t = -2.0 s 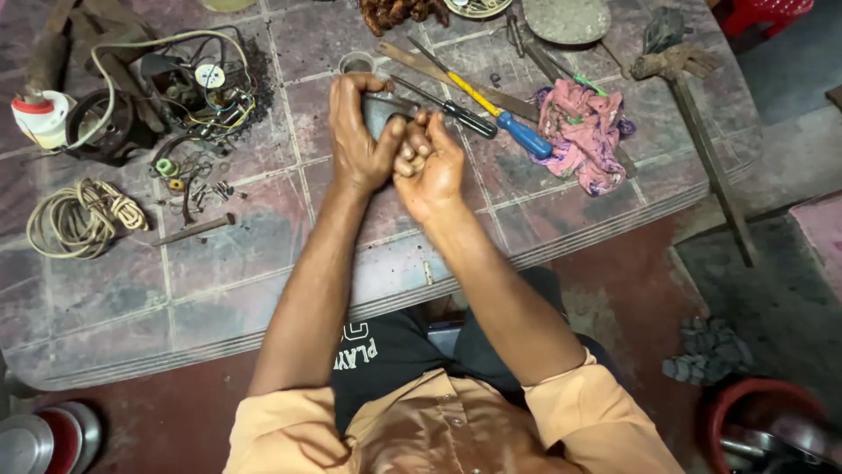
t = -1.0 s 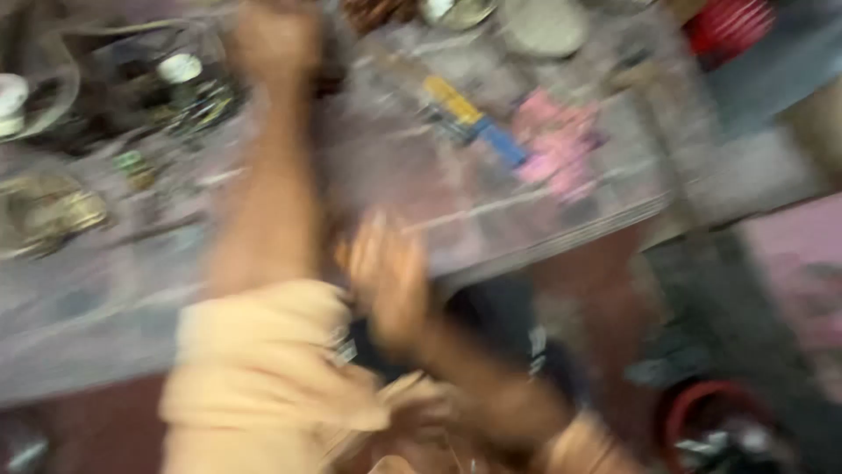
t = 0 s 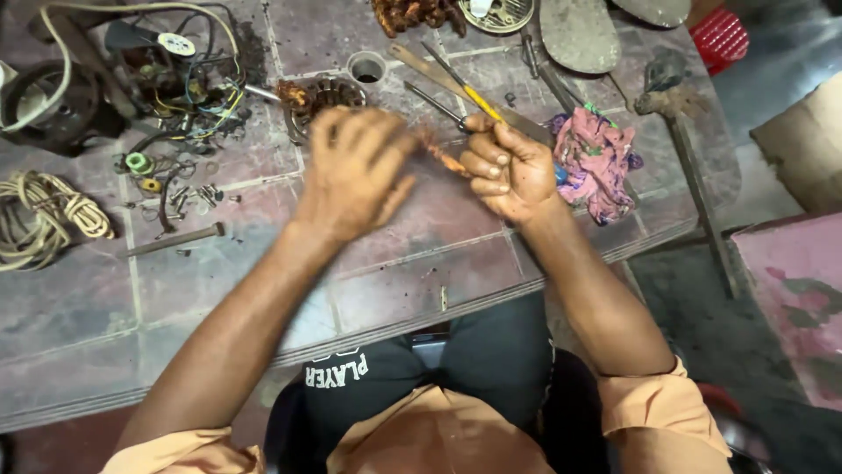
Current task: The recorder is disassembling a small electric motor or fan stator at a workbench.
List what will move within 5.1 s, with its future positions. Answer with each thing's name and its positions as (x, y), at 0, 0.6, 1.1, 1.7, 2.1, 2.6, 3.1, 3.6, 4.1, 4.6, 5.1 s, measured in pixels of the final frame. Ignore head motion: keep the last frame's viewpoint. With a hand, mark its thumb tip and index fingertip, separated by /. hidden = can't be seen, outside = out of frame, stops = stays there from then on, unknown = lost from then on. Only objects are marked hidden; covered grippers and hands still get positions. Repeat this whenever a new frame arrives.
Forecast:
copper wire bundle: (445, 157) (430, 151) (458, 171) (470, 199) (473, 198) (447, 145) (479, 230) (472, 240) (445, 155) (462, 227) (473, 234)
left hand: (412, 176)/(403, 130) (415, 165)/(420, 182) (422, 184)/(435, 213) (454, 216)/(430, 209) (462, 226)/(443, 213) (416, 168)/(426, 178) (469, 229)/(464, 262) (461, 258)/(441, 248) (413, 170)/(419, 198) (453, 226)/(443, 227) (475, 266)/(452, 250)
right hand: (507, 124)/(479, 125) (495, 180)/(524, 114) (486, 165)/(483, 151) (507, 195)/(509, 217) (509, 192)/(510, 220) (478, 220)/(477, 186) (493, 231)/(489, 209) (483, 223)/(487, 251) (466, 206)/(484, 140) (461, 220)/(492, 214) (485, 230)/(498, 266)

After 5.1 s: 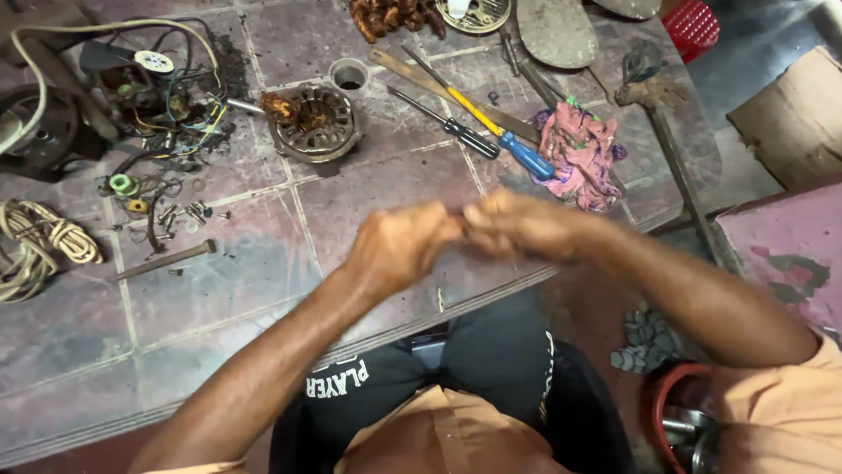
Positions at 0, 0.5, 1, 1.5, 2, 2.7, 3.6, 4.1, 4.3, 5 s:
copper wire bundle: (460, 221) (418, 166) (452, 218) (418, 175) (408, 174) (428, 219) (418, 187) (414, 224) (407, 217) (400, 178)
left hand: (465, 252)/(442, 238) (386, 150)/(398, 177) (447, 226)/(445, 240) (400, 173)/(405, 193) (388, 160)/(403, 191) (435, 215)/(410, 219) (400, 172)/(409, 208) (446, 246)/(410, 221) (435, 225)/(400, 208) (390, 180)/(396, 195)
right hand: (471, 216)/(487, 251) (445, 177)/(426, 135) (457, 233)/(457, 231) (437, 153)/(425, 154) (407, 164)/(419, 160) (438, 208)/(450, 239) (429, 195)/(426, 175) (411, 236)/(424, 235) (415, 192)/(414, 225) (412, 186)/(398, 151)

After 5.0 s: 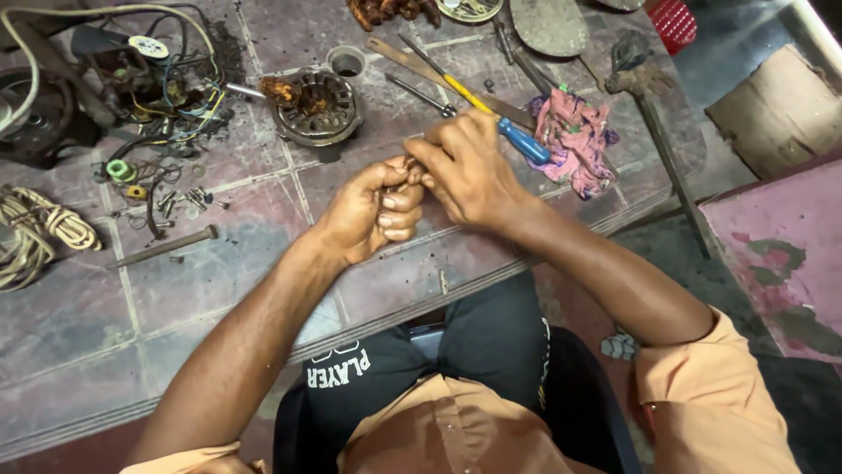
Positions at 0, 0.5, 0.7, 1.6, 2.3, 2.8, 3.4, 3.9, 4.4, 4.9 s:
copper wire bundle: (413, 166) (451, 183) (450, 197) (429, 153) (453, 198) (436, 189) (442, 163) (453, 221) (444, 237) (444, 213)
left hand: (402, 168)/(408, 183) (443, 199)/(425, 195) (448, 207)/(424, 199) (412, 166)/(420, 183) (443, 207)/(439, 224) (438, 200)/(419, 197) (450, 203)/(431, 186) (461, 260)/(449, 161) (477, 279)/(440, 203) (478, 245)/(444, 214)
right hand: (424, 175)/(412, 138) (464, 189)/(479, 181) (472, 195)/(472, 223) (445, 168)/(450, 126) (480, 203)/(484, 183) (463, 174)/(452, 203) (506, 140)/(476, 164) (455, 206)/(443, 208) (457, 232)/(458, 253) (467, 203)/(448, 229)

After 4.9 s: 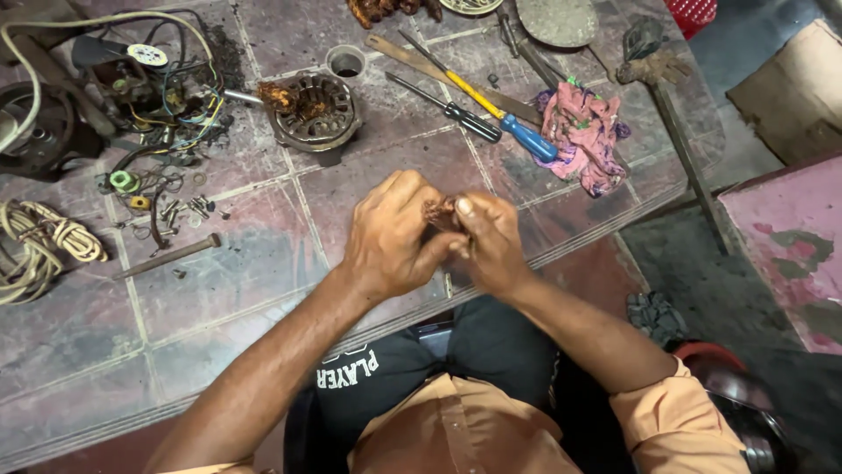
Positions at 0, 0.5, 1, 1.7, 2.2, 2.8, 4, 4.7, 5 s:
copper wire bundle: (441, 213) (444, 204) (477, 242) (447, 233) (465, 234) (467, 244) (420, 189) (436, 189) (429, 189)
left hand: (474, 247)/(440, 215) (448, 223)/(445, 219) (469, 268)/(453, 236) (459, 254)/(423, 233) (464, 260)/(441, 217) (474, 268)/(449, 231) (399, 168)/(425, 191) (448, 215)/(438, 177) (451, 213)/(429, 163)
right hand: (465, 202)/(447, 228) (469, 210)/(454, 208) (478, 192)/(484, 259) (461, 209)/(437, 243) (453, 186)/(460, 225) (451, 200)/(449, 245) (426, 178)/(452, 187) (464, 176)/(450, 219) (454, 200)/(452, 210)

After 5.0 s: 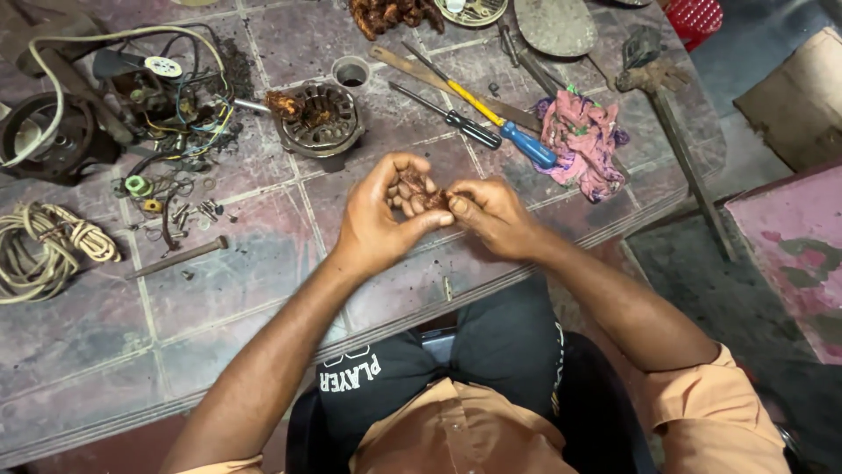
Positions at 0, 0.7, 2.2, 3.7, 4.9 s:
copper wire bundle: (429, 192) (442, 191) (434, 191) (419, 203) (434, 222)
left hand: (450, 216)/(427, 167) (442, 213)/(420, 212) (415, 191)/(412, 219) (403, 194)/(422, 211) (433, 229)/(446, 159)
right hand: (453, 203)/(452, 213) (450, 177)/(452, 188) (426, 206)/(455, 195) (418, 150)/(432, 183) (420, 231)/(426, 214)

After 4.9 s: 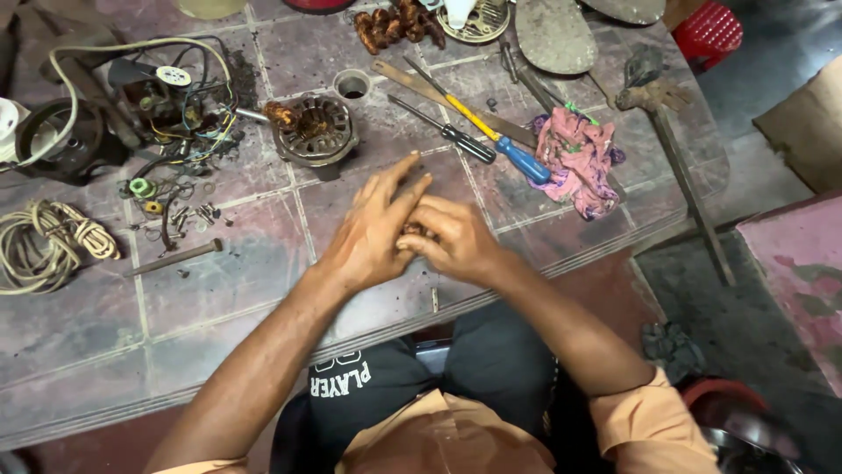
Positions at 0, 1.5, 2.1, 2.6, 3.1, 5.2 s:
copper wire bundle: (413, 233) hidden (406, 33) hidden hidden hidden
left hand: (413, 240)/(424, 172) (386, 74)/(382, 136) (412, 11)/(408, 18) (408, 1)/outside (446, 17)/outside unknown
right hand: (399, 241)/(407, 225) (461, 200)/(468, 181) (453, 211)/(459, 198) (448, 213)/(453, 200) (452, 214)/(458, 201) (438, 289)/(430, 285)

